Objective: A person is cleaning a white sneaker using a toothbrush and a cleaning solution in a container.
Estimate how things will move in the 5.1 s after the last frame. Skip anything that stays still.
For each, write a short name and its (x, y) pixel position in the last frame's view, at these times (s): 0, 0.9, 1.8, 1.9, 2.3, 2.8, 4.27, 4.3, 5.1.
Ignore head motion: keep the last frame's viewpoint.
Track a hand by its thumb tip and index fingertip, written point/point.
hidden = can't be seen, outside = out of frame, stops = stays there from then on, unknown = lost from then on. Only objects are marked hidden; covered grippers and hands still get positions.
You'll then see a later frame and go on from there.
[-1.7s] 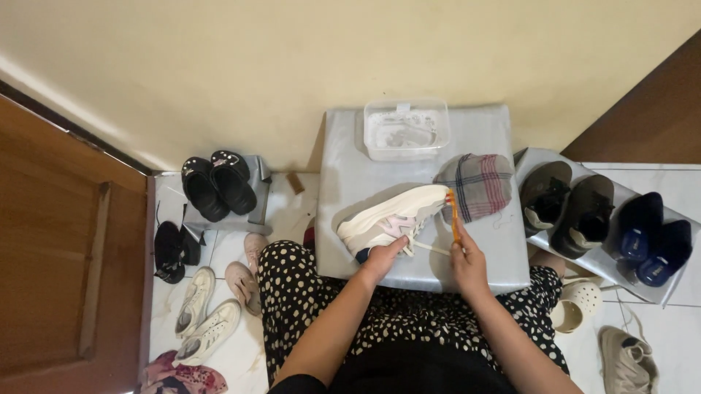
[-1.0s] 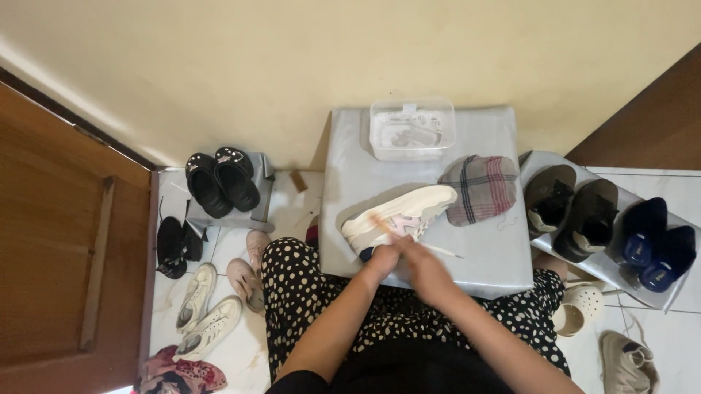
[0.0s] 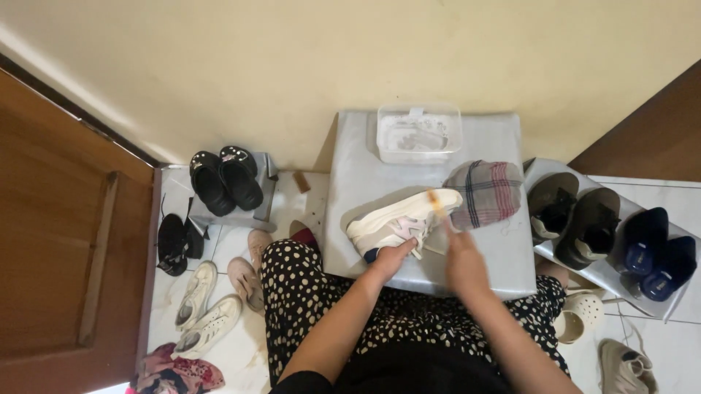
orange toothbrush: (442, 214) (456, 211) (438, 226) (428, 231) (425, 234) (420, 232) (468, 207) (464, 207) (453, 202)
right hand: (455, 250)/(445, 219) (463, 249)/(459, 218) (450, 259)/(439, 231) (446, 264)/(432, 240) (446, 268)/(432, 242) (441, 265)/(427, 238) (471, 243)/(468, 213) (469, 243)/(466, 213) (460, 241)/(455, 210)

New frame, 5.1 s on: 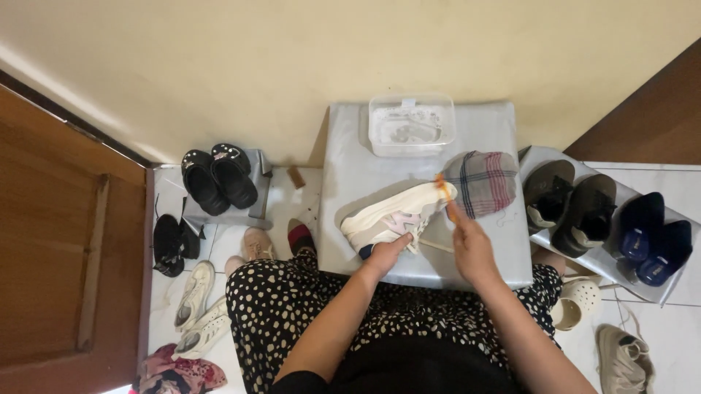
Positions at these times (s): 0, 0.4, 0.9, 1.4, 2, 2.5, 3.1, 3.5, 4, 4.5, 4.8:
orange toothbrush: (448, 197) (364, 256) (441, 200) (396, 231) (382, 230) (448, 201) (441, 200) (394, 227) (426, 210) stops
right hand: (456, 237)/(450, 205) (390, 282)/(372, 269) (448, 238)/(445, 207) (418, 259)/(402, 243) (408, 267)/(389, 243) (456, 238)/(451, 208) (451, 238)/(443, 212) (414, 259)/(399, 240) (439, 246)/(429, 223) stops

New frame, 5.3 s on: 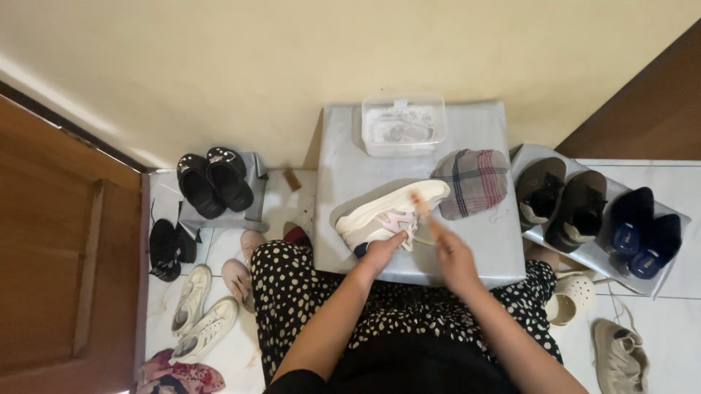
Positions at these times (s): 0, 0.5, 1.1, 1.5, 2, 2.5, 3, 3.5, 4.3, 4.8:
white sneaker with pink logo: (391, 212) (388, 214) (408, 220) (402, 232) (404, 235) (399, 222) (402, 229) stops
orange toothbrush: (425, 213) (448, 216) (478, 215) (475, 217) (474, 218) (439, 242) (437, 234) (435, 246) (453, 235) (441, 253)
left hand: (410, 233)/(397, 244) (407, 233)/(396, 242) (380, 214)/(389, 215) (389, 252)/(391, 248) (397, 262)/(391, 256) (404, 242)/(396, 223) (409, 251)/(402, 231) (410, 248)/(401, 230) (409, 251)/(402, 231) (405, 252)/(399, 234)
right hand: (436, 248)/(429, 228) (452, 244)/(451, 219) (482, 244)/(485, 217) (481, 248)/(481, 222) (483, 249)/(481, 223) (455, 269)/(444, 245) (452, 264)/(442, 239) (456, 276)/(444, 254) (472, 261)/(459, 245) (471, 274)/(452, 259)

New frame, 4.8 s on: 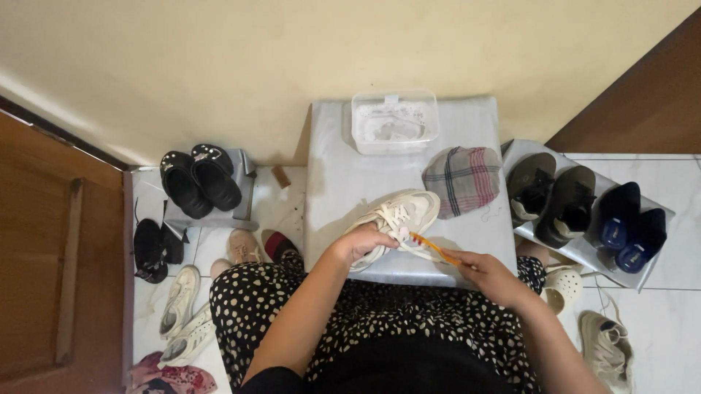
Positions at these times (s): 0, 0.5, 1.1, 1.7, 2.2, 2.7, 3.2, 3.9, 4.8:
orange toothbrush: (434, 248) (440, 234) (446, 222) (427, 222) (426, 228) (450, 209) (447, 204) (455, 227) (407, 249)
left hand: (398, 248)/(392, 229) (401, 246)/(393, 227) (400, 246)/(393, 227) (401, 248)/(394, 228) (401, 248)/(394, 228) (401, 249)/(396, 228) (405, 250)/(398, 230) (405, 247)/(398, 226) (363, 189)/(393, 204)
right hand: (464, 269)/(444, 254) (456, 260)/(442, 242) (460, 250)/(452, 229) (442, 248)/(434, 225) (444, 253)/(432, 234) (463, 238)/(456, 214) (467, 232)/(453, 208) (469, 255)/(460, 231) (425, 270)/(410, 248)

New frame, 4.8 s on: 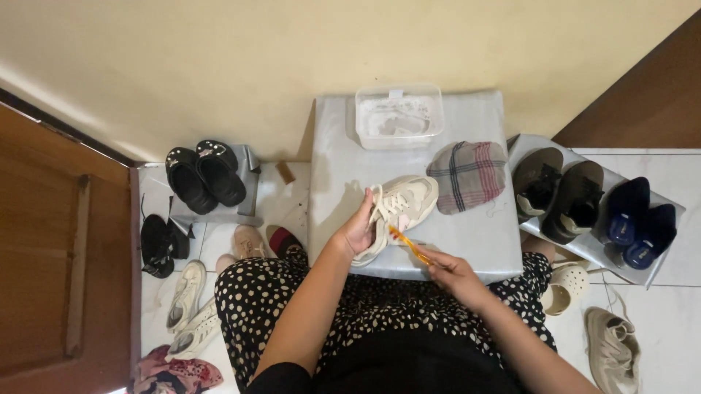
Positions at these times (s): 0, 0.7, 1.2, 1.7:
white sneaker with pink logo: (393, 216) (393, 216) (384, 210) (374, 205)
orange toothbrush: (411, 246) (433, 227) (432, 218) (432, 186)
left hand: (366, 186)/(396, 200) (367, 182)/(399, 198) (341, 179)/(378, 190) (326, 173)/(366, 182)
right hand: (428, 267)/(413, 245) (440, 256)/(434, 253) (438, 245)/(435, 227) (446, 215)/(437, 189)

